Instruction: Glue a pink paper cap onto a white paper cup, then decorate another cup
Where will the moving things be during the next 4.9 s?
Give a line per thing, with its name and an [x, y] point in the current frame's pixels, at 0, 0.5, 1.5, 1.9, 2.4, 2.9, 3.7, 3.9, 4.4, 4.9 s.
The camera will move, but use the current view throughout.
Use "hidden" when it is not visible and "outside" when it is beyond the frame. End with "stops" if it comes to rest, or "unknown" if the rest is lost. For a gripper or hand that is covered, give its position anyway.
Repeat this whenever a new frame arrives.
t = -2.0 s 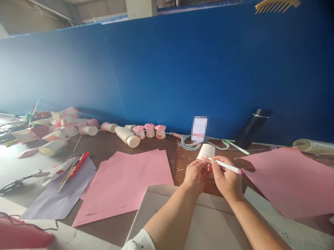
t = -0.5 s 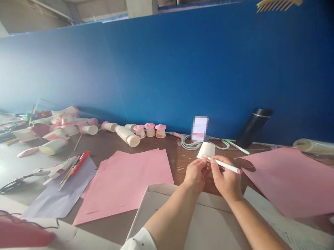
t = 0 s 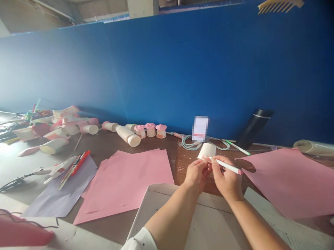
white marker with pink end: [225, 165] [226, 165] [225, 165] [226, 165] [225, 165] [225, 166] [225, 165] [226, 165] [232, 168] [231, 167]

